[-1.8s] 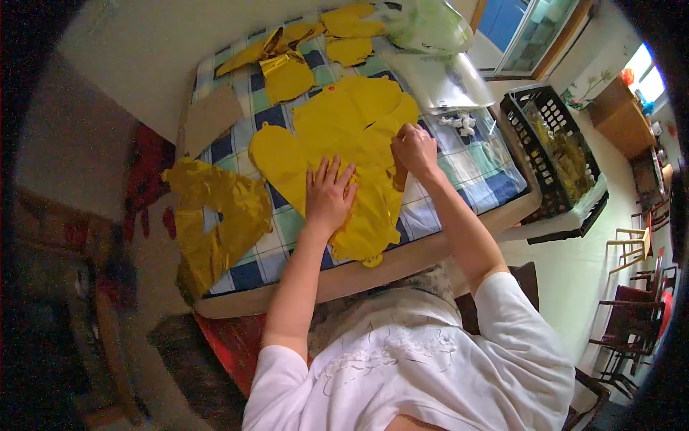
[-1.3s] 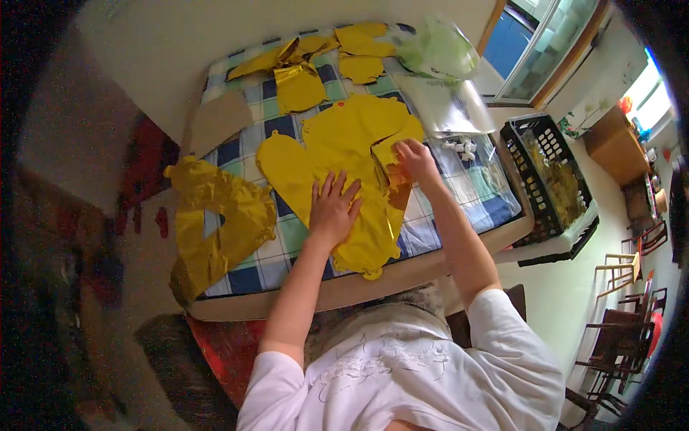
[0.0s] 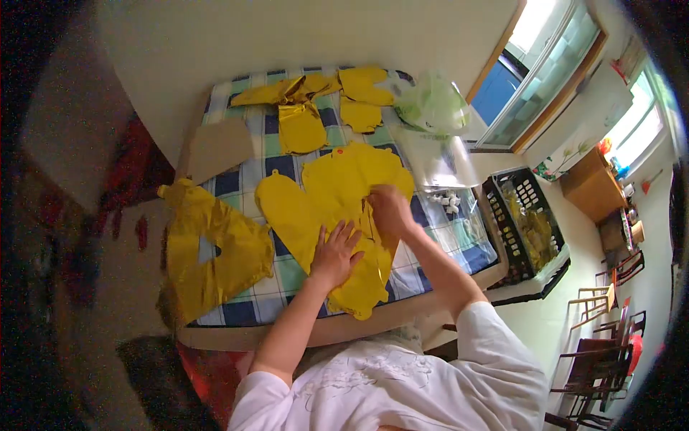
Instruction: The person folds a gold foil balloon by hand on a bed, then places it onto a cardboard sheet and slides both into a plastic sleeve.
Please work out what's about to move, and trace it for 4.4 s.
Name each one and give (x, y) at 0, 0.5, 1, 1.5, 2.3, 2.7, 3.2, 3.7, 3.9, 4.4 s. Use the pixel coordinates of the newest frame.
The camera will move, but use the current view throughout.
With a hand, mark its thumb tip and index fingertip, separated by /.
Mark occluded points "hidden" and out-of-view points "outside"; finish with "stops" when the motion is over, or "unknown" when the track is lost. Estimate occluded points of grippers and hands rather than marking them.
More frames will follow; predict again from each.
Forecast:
right hand: (376, 206)/(372, 193) (378, 144)/(378, 133) (363, 217)/(362, 187) (373, 200)/(370, 183) (368, 157)/(371, 143) (357, 178)/(351, 168) (342, 171)/(339, 164) (347, 163)/(348, 153) (400, 184)/(408, 182) (384, 182)/(386, 176)

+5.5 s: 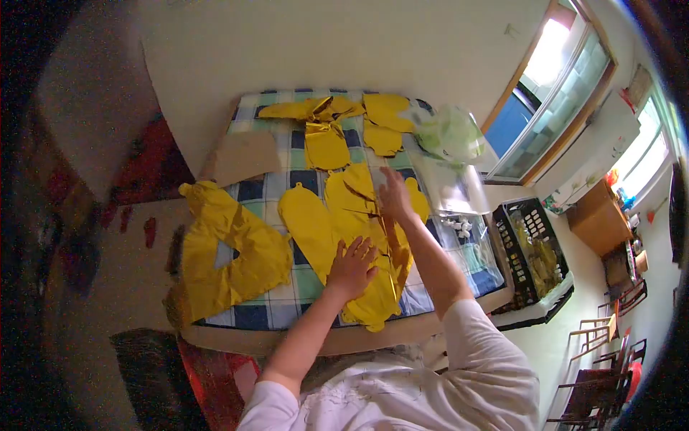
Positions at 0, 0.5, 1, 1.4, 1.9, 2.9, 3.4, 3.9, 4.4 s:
left hand: (375, 269)/(373, 248) (376, 269)/(373, 248) (375, 268)/(372, 248) (375, 268)/(371, 251) (373, 260)/(369, 249) (369, 260)/(368, 246) (368, 259)/(369, 241) (376, 296)/(378, 288) (376, 282)/(379, 271)
right hand: (379, 187)/(384, 172) (421, 217)/(434, 214) (416, 210)/(420, 193) (382, 234)/(381, 217) (381, 244)/(378, 227) (381, 249)/(375, 234) (404, 273)/(388, 265) stops

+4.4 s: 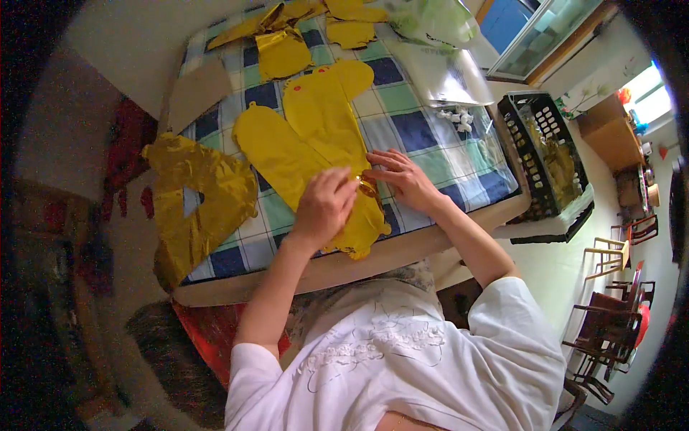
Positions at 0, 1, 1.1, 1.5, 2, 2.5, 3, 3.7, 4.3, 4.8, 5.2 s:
left hand: (354, 196)/(356, 182) (349, 182)/(353, 166) (349, 182)/(354, 166) (350, 182)/(354, 167) (349, 183)/(353, 167) (350, 183)/(355, 167) (349, 185)/(353, 167) (339, 172)/(343, 154) (338, 118)/(330, 100) stops
right hand: (389, 182)/(368, 173) (399, 203)/(375, 198) (400, 204)/(376, 198) (415, 222)/(392, 216) (362, 77)/(371, 62) (336, 102)/(333, 91) (345, 98)/(342, 86) (345, 112)/(335, 97) (347, 105)/(339, 91) (340, 80)/(329, 70) (340, 111)/(330, 93)

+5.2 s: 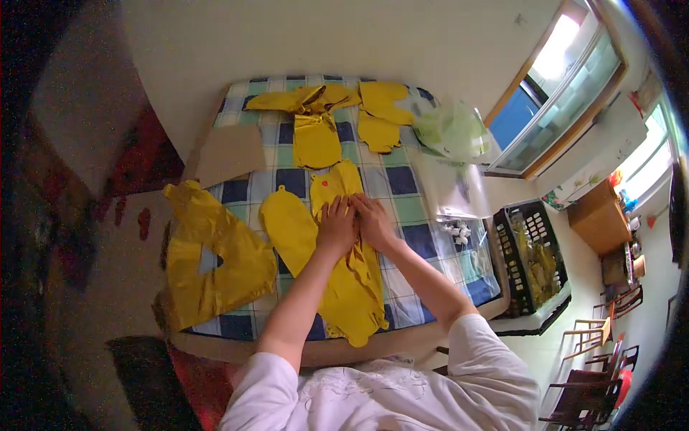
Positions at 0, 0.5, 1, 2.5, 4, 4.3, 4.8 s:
gold foil balloon with red dot: (335, 248) (339, 257) (364, 265) (378, 267) (377, 266) (377, 269) (366, 258)
left hand: (357, 220)/(354, 203) (287, 239)/(283, 229) (334, 231)/(331, 222) (328, 270)/(315, 256) (326, 310)/(321, 296) (320, 320)/(320, 313) (333, 232)/(328, 210)

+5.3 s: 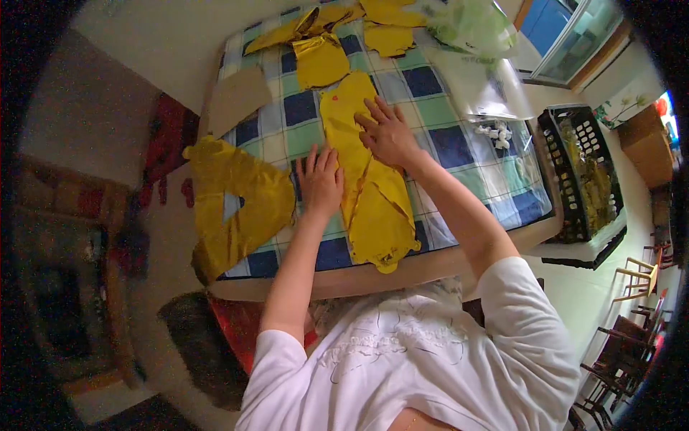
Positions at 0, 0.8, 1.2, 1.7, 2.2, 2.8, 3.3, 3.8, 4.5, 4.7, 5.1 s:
gold foil balloon with red dot: (366, 170) (367, 175) (353, 177) (318, 139) (318, 139) (318, 139) (318, 139) (318, 139) (314, 140) (313, 186) (358, 219)
brown cardboard sheet: (238, 99) (238, 99) (238, 99) (238, 99) (236, 96) (294, 109) (371, 180) (369, 176) (370, 179) (377, 188) (364, 185)
left hand: (339, 169)/(333, 150) (344, 183)/(334, 157) (353, 250)/(335, 206) (272, 178)/(260, 147) (248, 120)/(247, 116) (312, 142)/(311, 129) (361, 202)/(354, 180) (358, 203)/(351, 182) (361, 207)/(354, 185) stops
right hand: (364, 134)/(360, 115) (361, 138)/(358, 116) (363, 138)/(358, 118) (390, 123)/(386, 100) (395, 131)/(394, 103) (405, 109)/(405, 96) (403, 164)/(410, 128) (380, 104)/(384, 93) (376, 98)/(378, 97) (404, 154)/(397, 138) (388, 138)/(377, 120)

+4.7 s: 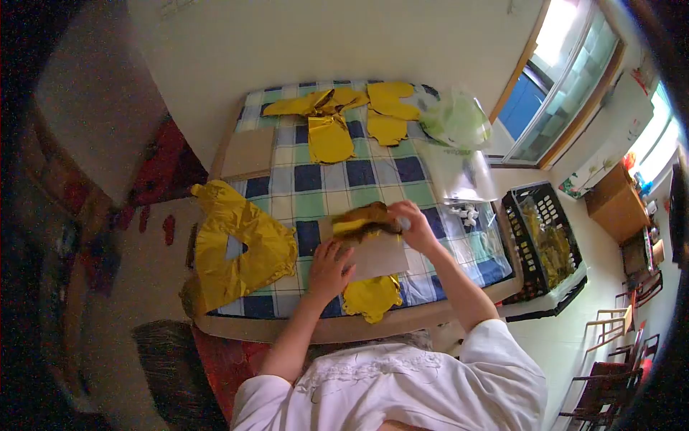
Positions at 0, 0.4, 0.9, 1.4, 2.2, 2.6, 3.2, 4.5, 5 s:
gold foil balloon with red dot: (363, 230) (377, 258) (371, 259) (374, 262) (378, 258) (375, 259) (379, 262) (378, 224) (375, 227)
brown cardboard sheet: (368, 252) (358, 249) (359, 250) (356, 253) (359, 251) (358, 251) (359, 253) (356, 218) (355, 220)
left hand: (353, 267)/(349, 250) (352, 271)/(346, 251) (348, 273)/(343, 261) (349, 237)/(344, 221) (358, 247)/(353, 227) (357, 246)/(353, 227) (358, 248)/(353, 228) (352, 218)/(345, 199) (351, 218)/(345, 200)
right hand: (393, 226)/(389, 214) (380, 213)/(374, 198) (374, 234)/(366, 222) (375, 241)/(368, 226) (388, 240)/(395, 236) (388, 250)/(396, 243) (372, 230)/(366, 219) (388, 203)/(394, 205) (386, 226)/(397, 227)

